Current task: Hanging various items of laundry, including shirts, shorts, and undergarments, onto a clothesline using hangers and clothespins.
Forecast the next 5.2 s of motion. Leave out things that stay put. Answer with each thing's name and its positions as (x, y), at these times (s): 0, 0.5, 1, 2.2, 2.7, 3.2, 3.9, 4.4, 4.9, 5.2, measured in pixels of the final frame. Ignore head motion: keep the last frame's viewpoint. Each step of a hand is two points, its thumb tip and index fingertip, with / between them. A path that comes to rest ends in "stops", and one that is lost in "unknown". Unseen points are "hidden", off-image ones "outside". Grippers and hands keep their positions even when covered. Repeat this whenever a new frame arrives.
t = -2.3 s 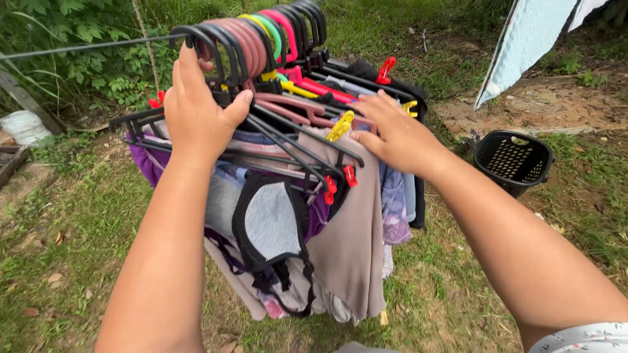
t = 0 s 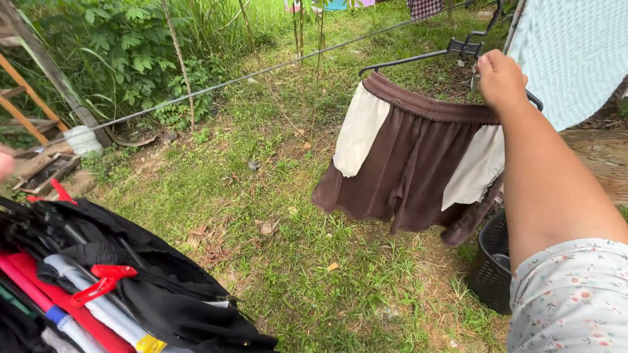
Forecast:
bunch of clothes on hangers: hidden hidden (142, 316) (85, 309) (92, 313) (101, 318) (74, 326) (67, 315) (62, 308) (53, 328)
brown shorts on hanger: (417, 157) (452, 181) (527, 152) stops
black shorts on hanger: hidden hidden (242, 278) (357, 198) (422, 161) (410, 166) (409, 112) stops
white, pink and beige striped shorts on hanger: hidden hidden (218, 349) (237, 312) (227, 306) (214, 297) (279, 257) (376, 217) (387, 194) (385, 201)
grey-blue T-shirt on hanger: hidden hidden outside (200, 336) (177, 336) (146, 335) (166, 324) (156, 314) (150, 308) (160, 324)
right hand: (482, 59)/(479, 68) (515, 67)/(516, 71) (367, 80)/(367, 56) (391, 106)/(383, 100) (480, 83)/(469, 75) (444, 77)/(440, 59) (303, 151)/(295, 136) (417, 106)/(424, 105) (449, 99)/(456, 102) (443, 100)/(449, 102)

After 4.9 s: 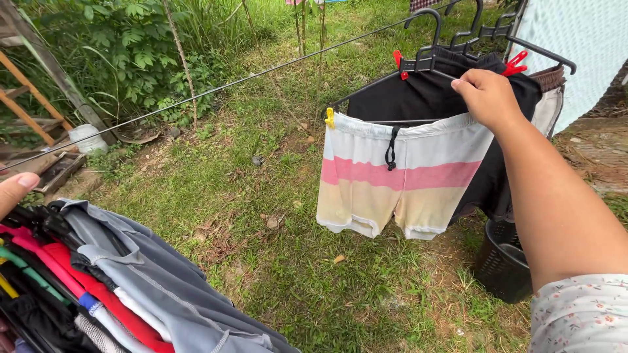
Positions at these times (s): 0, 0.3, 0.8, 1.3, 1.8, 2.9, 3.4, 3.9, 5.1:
bunch of clothes on hangers: (98, 289) (95, 304) (113, 300) (67, 325) (88, 312) (127, 325) stops
white, pink and beige striped shorts on hanger: (397, 176) (395, 184) (499, 167) stops
grey-blue T-shirt on hanger: (177, 289) (189, 302) (185, 349) (176, 286) (223, 238) (284, 250) (283, 255) (282, 247) (387, 213)
white printed jersey with black collar on hanger: hidden hidden (141, 303) (68, 330) (113, 336) (228, 324) stops
red shirt on hanger: hidden hidden (150, 274) (145, 297) (164, 306) (197, 328) stops
grey shirt with blue collar on pink hanger: hidden hidden (155, 307) (127, 321) (145, 311) (170, 330) stops
left hand: (38, 184)/(41, 209) (26, 184)/(13, 177) (39, 152)/(30, 122) (63, 160)/(28, 131) (60, 155)/(24, 138) (204, 203)/(200, 186) (193, 213)/(183, 200) (211, 202)/(198, 189) (173, 193)/(166, 186)
right hand: (456, 84)/(462, 86) (450, 85)/(455, 87) (254, 166)/(244, 149) (188, 221)/(185, 206) (274, 169)/(270, 158) (370, 156)/(380, 143) (382, 138)/(384, 146) (343, 152)/(346, 143) (437, 115)/(443, 108)

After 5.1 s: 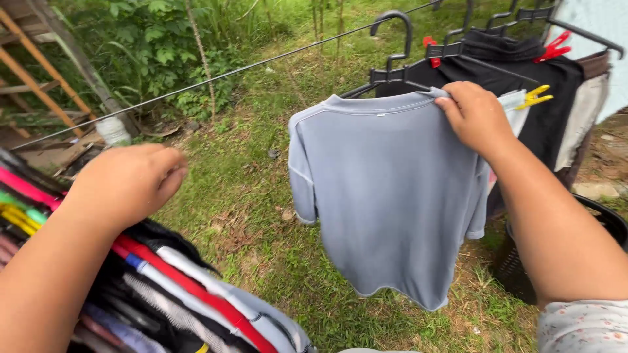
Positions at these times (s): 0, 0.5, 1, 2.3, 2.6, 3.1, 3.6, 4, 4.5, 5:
bunch of clothes on hangers: (147, 299) (139, 311) (122, 323) (91, 337) stops
white printed jersey with black collar on hanger: (245, 304) (221, 306) (238, 259) (269, 245) (272, 243) (258, 250) (248, 241) (262, 248) (251, 243) (257, 249)
red shirt on hanger: (211, 299) (213, 308) (202, 310) (203, 325) stops
grey shirt with blue collar on pink hanger: (186, 299) (181, 310) (163, 318) (156, 334) stops
left hand: (184, 177)/(178, 170) (100, 147)/(97, 145) (141, 180)/(134, 176) (196, 137)/(209, 133) (203, 166)/(210, 153) (189, 126)/(175, 137) (187, 141)/(167, 135) (204, 154)/(175, 153) (186, 130)/(163, 131) (184, 171)/(190, 169)
right hand: (437, 100)/(443, 92) (250, 196)/(244, 189) (233, 211)/(244, 205) (357, 139)/(355, 116) (357, 149)/(359, 137) (345, 158)/(347, 140) (354, 140)/(350, 133) (356, 165)/(363, 139) (364, 138)/(369, 139) (365, 165)/(366, 165)

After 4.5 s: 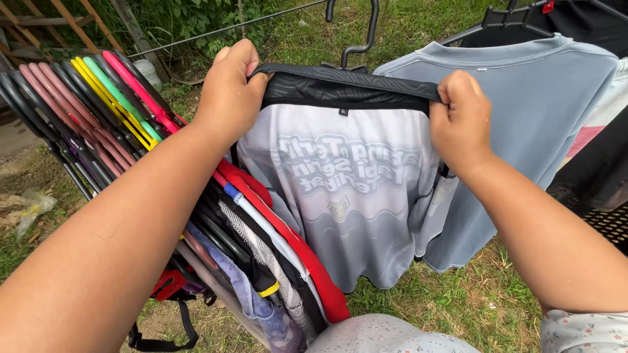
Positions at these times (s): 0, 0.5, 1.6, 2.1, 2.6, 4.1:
bunch of clothes on hangers: (211, 240) (211, 240) (182, 259) (216, 232) (229, 226) (57, 202)
white printed jersey with black collar on hanger: (343, 181) (342, 191) (420, 179) (534, 115) stops
red shirt on hanger: (299, 250) (299, 250) (263, 260) (281, 228) (315, 209) (329, 177)
grey shirt with blue collar on pink hanger: (275, 240) (275, 240) (248, 255) (292, 235) (306, 230) (184, 267)
left hand: (267, 74)/(248, 71) (256, 117)/(262, 115) (175, 76)/(163, 55) (185, 102)/(150, 49) (211, 105)/(170, 30) (259, 112)/(258, 105)
right hand: (441, 99)/(449, 99) (439, 128)/(441, 127) (493, 83)/(500, 81) (429, 102)/(441, 69) (278, 159)/(274, 163) (395, 88)/(396, 81)

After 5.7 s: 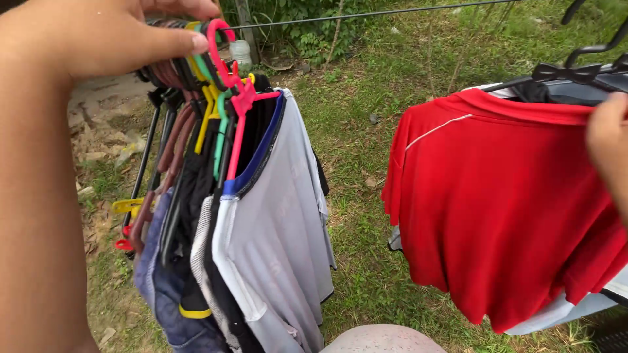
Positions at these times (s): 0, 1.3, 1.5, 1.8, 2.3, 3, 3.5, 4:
bunch of clothes on hangers: (221, 206) (273, 193) (278, 189) (279, 197) (303, 202) (311, 198) (257, 214) (257, 214)
red shirt on hanger: (505, 206) (623, 205) stops
grey shirt with blue collar on pink hanger: (280, 216) (402, 203) (431, 208) (471, 209) (453, 136) stops
black T-shirt on hanger: (231, 284) (343, 252) (350, 250) (355, 258) (374, 238) (427, 208) (438, 214) (406, 215)
left hand: (202, 50)/(206, 17) (270, 65)/(256, 31) (265, 67)/(253, 34) (267, 62)/(253, 30) (305, 63)/(297, 24) (316, 81)/(313, 26) (357, 105)/(351, 94) (344, 144)/(349, 128)
right hand: (597, 110)/(606, 91) (464, 56)/(457, 61) (505, 59)/(499, 64) (546, 54)/(535, 59) (344, 106)/(344, 100) (431, 112)/(429, 110) (462, 113)/(457, 103) (517, 150)/(507, 137)

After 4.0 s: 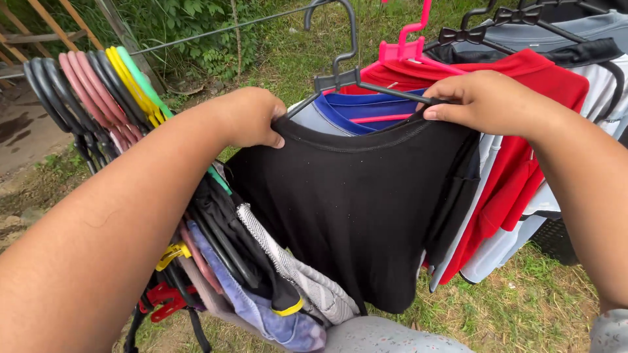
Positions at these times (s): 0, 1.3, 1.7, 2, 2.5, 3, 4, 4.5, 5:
bunch of clothes on hangers: (216, 250) (216, 250) (216, 250) (216, 250) (216, 250) (203, 236) hidden hidden hidden
black T-shirt on hanger: (358, 201) (378, 194) (376, 195) (366, 204) (329, 189) (354, 177) (354, 177) (354, 177) hidden
left hand: (279, 150)/(279, 132) (280, 153)/(280, 138) (283, 135)/(279, 132) (260, 149)/(240, 146) (253, 122)/(258, 109) (188, 54)/(140, 12) (327, 95)/(324, 61) outside outside
right hand: (432, 115)/(421, 106) (490, 102)/(488, 119) (483, 93)/(487, 93) (488, 151)/(500, 135) (411, 122)/(410, 103) (347, 126)/(345, 97) (509, 166)/(518, 134) outside outside

